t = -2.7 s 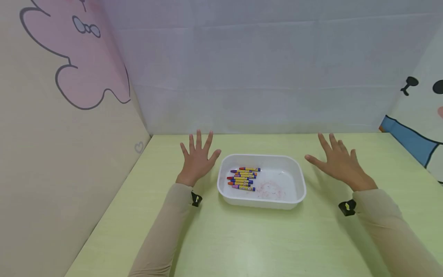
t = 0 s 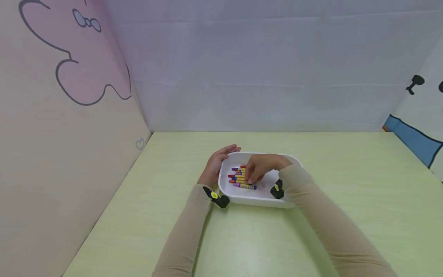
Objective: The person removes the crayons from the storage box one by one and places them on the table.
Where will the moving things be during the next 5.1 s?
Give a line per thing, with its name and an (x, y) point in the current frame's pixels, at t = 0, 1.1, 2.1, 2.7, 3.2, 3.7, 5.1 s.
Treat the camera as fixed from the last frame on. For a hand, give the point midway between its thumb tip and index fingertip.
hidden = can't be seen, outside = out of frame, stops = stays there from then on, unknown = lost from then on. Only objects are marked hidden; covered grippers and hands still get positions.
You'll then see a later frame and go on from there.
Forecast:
pink crayon with yellow wrapper: (245, 186) (248, 186) (253, 182) (270, 169) (296, 155) (314, 155) (320, 166)
right hand: (247, 182) (250, 187) (254, 182) (270, 169) (296, 156) (314, 157) (317, 158)

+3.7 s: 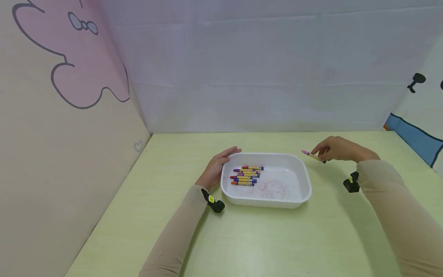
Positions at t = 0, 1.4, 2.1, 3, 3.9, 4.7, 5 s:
pink crayon with yellow wrapper: (314, 156) (320, 166) stops
right hand: (314, 157) (317, 159) (289, 151) (247, 174) (244, 187) (247, 185) (250, 181)

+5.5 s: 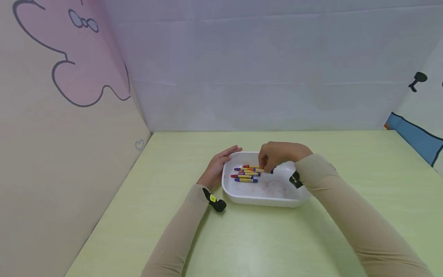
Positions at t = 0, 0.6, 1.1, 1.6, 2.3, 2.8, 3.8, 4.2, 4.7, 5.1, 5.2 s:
orange crayon with yellow wrapper: (260, 170) (282, 162) (304, 157) (321, 157) (329, 163) stops
right hand: (263, 172) (286, 163) (306, 160) (323, 160) (331, 166) (330, 167) (326, 156) (310, 151) (286, 150) (268, 157) (264, 159)

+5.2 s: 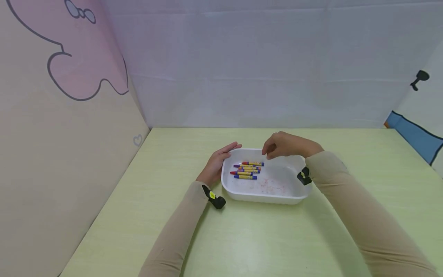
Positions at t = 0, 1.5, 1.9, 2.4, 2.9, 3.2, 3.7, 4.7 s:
blue crayon with yellow wrapper: (246, 177) (246, 179) (246, 179) (254, 174) (267, 163) (277, 156) (301, 149) (332, 159)
right hand: (265, 157) (245, 180) (246, 180) (253, 175) (265, 164) (276, 157) (300, 150) (331, 159)

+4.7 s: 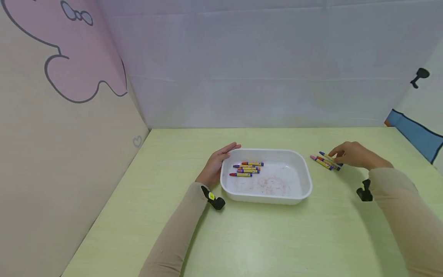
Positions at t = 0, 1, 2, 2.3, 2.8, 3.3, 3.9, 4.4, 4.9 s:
right hand: (331, 159) (336, 163) (328, 153) (317, 148) (287, 146) (260, 157) (243, 169) (240, 177) (241, 178)

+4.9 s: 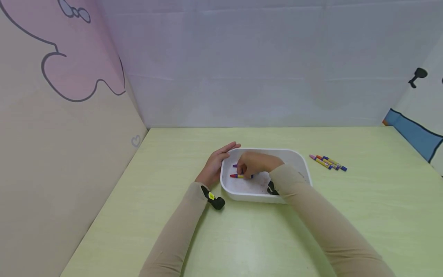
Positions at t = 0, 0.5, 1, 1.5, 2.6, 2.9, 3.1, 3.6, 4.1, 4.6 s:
red crayon with yellow wrapper: (242, 176) (247, 173) (262, 162) (286, 157) (332, 155) (338, 158) stops
right hand: (241, 177) (246, 173) (261, 163) (285, 157) (333, 155) (338, 158) (339, 159) (340, 160) (339, 155) (318, 141)

